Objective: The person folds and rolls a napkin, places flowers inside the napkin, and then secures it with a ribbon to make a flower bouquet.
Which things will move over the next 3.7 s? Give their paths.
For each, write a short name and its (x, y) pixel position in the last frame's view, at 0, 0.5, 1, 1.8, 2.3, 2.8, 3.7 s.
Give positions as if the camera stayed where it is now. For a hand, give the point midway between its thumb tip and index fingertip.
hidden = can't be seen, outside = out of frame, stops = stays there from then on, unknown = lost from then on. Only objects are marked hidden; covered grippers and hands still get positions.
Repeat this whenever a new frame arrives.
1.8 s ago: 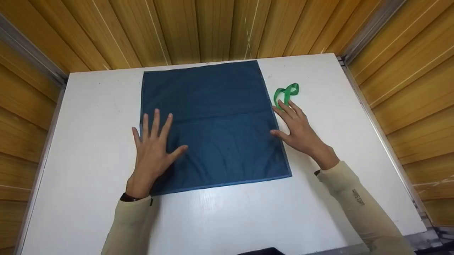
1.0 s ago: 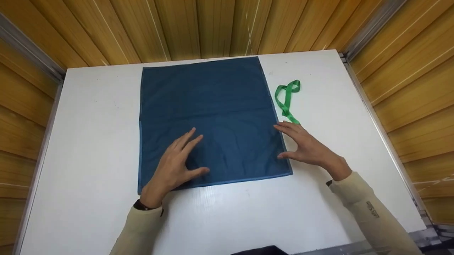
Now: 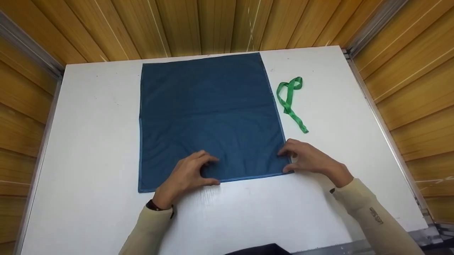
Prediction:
blue satin napkin: (209, 118) (207, 116) (208, 116) (208, 116) (206, 114) (202, 109) (194, 105)
left hand: (222, 176) (220, 182) (218, 182) (211, 177) (200, 172) (184, 161) (166, 149)
right hand: (285, 167) (289, 173) (291, 163) (292, 146) (282, 113) (260, 77) (197, 37)

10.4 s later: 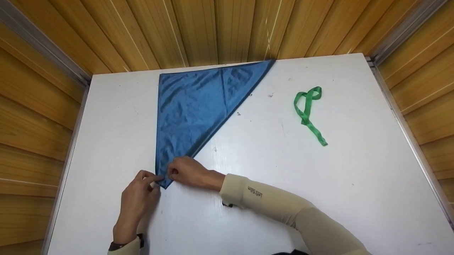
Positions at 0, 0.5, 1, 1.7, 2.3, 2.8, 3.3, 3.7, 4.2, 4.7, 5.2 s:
left hand: (163, 186) (166, 178) (167, 176) (173, 169) (176, 166) (175, 162) (175, 164) (178, 160) (179, 155) (181, 157) (182, 150)
right hand: (173, 179) (171, 184) (177, 174) (178, 172) (181, 171) (184, 165) (187, 162) (189, 165) (195, 157) stops

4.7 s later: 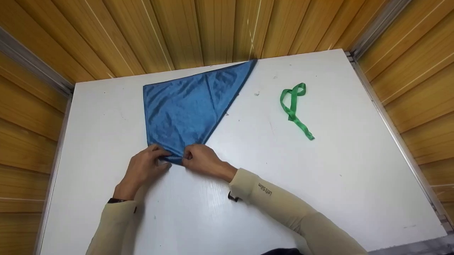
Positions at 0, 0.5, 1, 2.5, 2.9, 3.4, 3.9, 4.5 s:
left hand: (171, 161) (173, 154) (173, 154) (174, 149) (172, 146) (172, 142) (170, 141) (172, 137)
right hand: (188, 161) (188, 160) (191, 157) (197, 154) (199, 147) (200, 149) (201, 140) (200, 138)

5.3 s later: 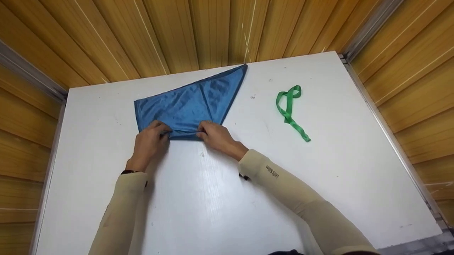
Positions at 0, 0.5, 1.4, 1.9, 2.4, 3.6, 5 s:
blue satin napkin: (188, 110) (189, 110) (190, 113) (191, 113) (192, 113) (194, 117) (197, 119)
right hand: (201, 135) (202, 134) (209, 133) (209, 134) (211, 136) (215, 133) (217, 135)

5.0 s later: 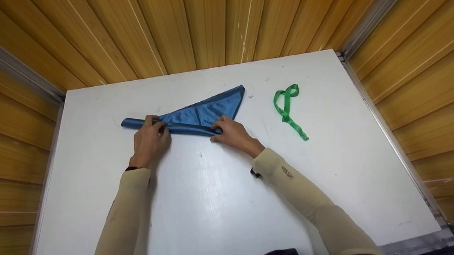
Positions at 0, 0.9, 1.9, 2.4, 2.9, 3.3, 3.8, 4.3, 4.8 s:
left hand: (170, 128) (169, 124) (182, 130) (190, 128) (197, 130) (197, 127) (198, 127) stops

